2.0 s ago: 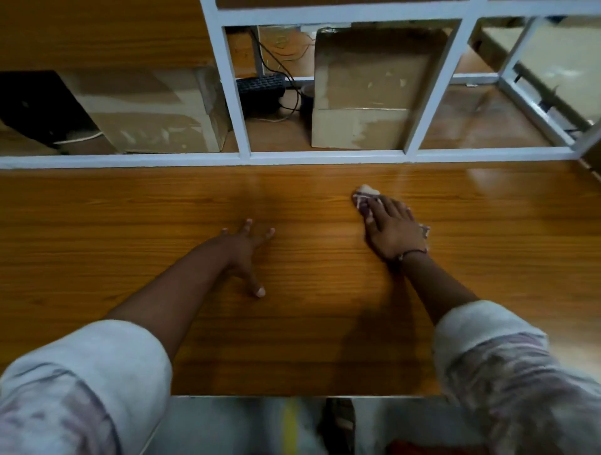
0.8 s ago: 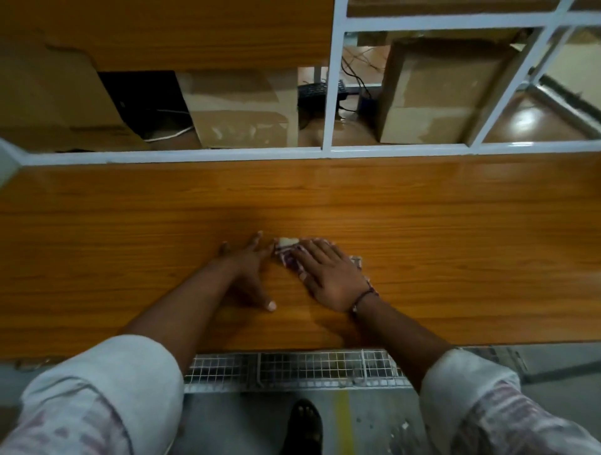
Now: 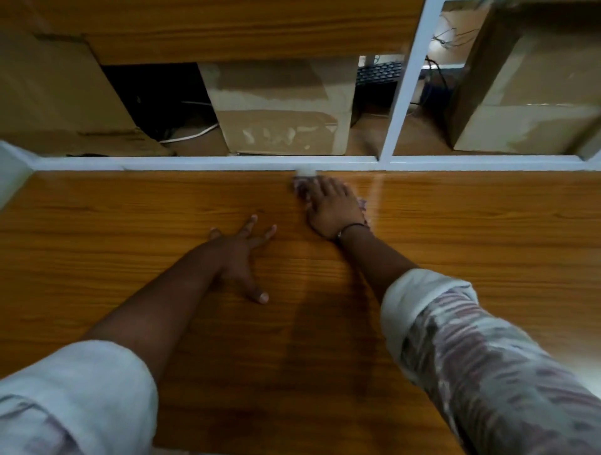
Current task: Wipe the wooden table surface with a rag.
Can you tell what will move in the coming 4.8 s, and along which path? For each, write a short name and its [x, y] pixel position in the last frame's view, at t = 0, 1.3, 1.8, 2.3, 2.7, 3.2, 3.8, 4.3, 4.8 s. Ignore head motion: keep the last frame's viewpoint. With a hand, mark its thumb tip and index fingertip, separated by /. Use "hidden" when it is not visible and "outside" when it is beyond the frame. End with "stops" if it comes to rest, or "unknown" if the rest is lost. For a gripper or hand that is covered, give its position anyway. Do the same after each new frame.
red and white checkered rag: [307, 184] [208, 329] [304, 250] [239, 215] [183, 190] [176, 181] [117, 186] [69, 183] outside
left hand: [263, 299]/[274, 226] [166, 352]/[207, 263] [93, 335]/[133, 253] [99, 332]/[134, 248] [98, 329]/[121, 247] [47, 333]/[50, 262] outside/[5, 267] outside outside
right hand: [310, 207]/[313, 185] [206, 370]/[222, 327] [296, 274]/[313, 251] [241, 238]/[248, 216] [182, 211]/[193, 193] [178, 202]/[185, 183] [121, 204]/[128, 186] [76, 199]/[79, 181] [8, 218]/outside

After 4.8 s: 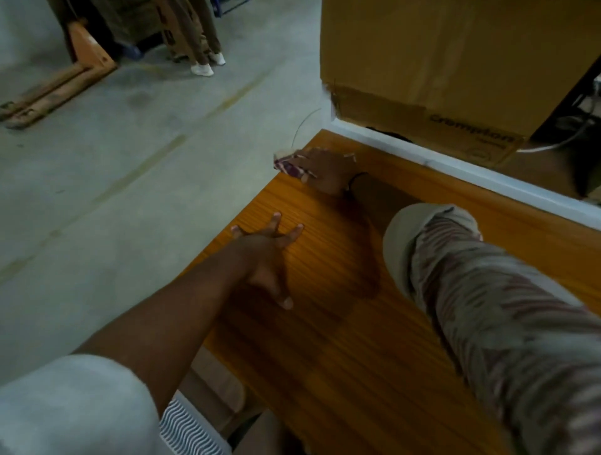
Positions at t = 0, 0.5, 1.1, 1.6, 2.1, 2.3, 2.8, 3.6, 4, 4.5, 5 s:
red and white checkered rag: [294, 165] [369, 247] [422, 383] [350, 346] [311, 222] [269, 207] [206, 241] [169, 360] [153, 359] [93, 444] [143, 425]
left hand: [288, 303]/[301, 225] [288, 313]/[300, 226] [271, 345]/[295, 248] [232, 344]/[253, 251] [235, 337]/[237, 260] [234, 338]/[232, 263] [201, 333]/[178, 296] [167, 318]/[175, 284] [159, 340]/[192, 296] [90, 431]/[107, 416] outside/[145, 431]
right hand: [304, 177]/[295, 158] [382, 265]/[375, 236] [412, 412]/[428, 366] [349, 370]/[365, 329] [318, 235]/[326, 209] [284, 221]/[288, 197] [232, 253]/[234, 224] [212, 343]/[215, 299] [191, 358]/[201, 327] [138, 439]/[130, 408] outside/[163, 447]

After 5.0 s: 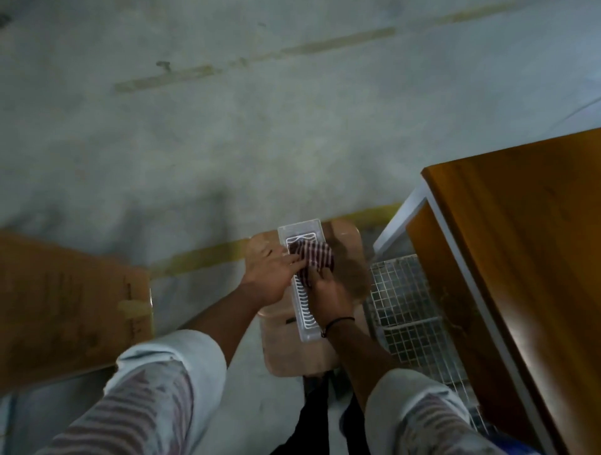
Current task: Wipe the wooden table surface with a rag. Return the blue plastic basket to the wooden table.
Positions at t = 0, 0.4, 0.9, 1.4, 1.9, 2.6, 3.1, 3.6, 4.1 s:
red and white checkered rag: [313, 257] [307, 262] [312, 283] [324, 325] hidden hidden hidden hidden hidden
left hand: [286, 278]/[303, 261] [287, 281]/[302, 255] [296, 262]/[307, 235] [438, 176]/[478, 130] outside unknown
right hand: [313, 303]/[309, 282] [316, 296]/[308, 274] [321, 273]/[314, 255] [509, 241]/[537, 195] outside unknown

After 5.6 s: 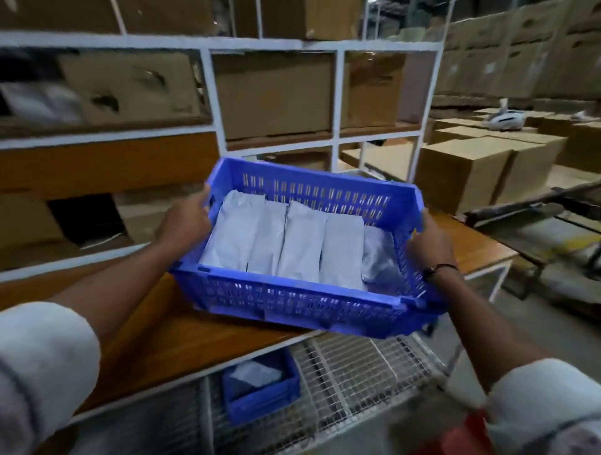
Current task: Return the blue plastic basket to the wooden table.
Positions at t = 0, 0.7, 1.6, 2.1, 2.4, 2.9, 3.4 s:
blue plastic basket with white packets: [305, 251] [93, 288] [1, 303] outside outside outside outside
left hand: [204, 208]/[209, 187] outside outside outside outside outside outside
right hand: [413, 236]/[411, 219] [189, 232]/[188, 221] [95, 241]/[97, 230] [71, 240]/[79, 224] [73, 238]/[78, 221] [76, 240]/[82, 223] [77, 240]/[85, 222]

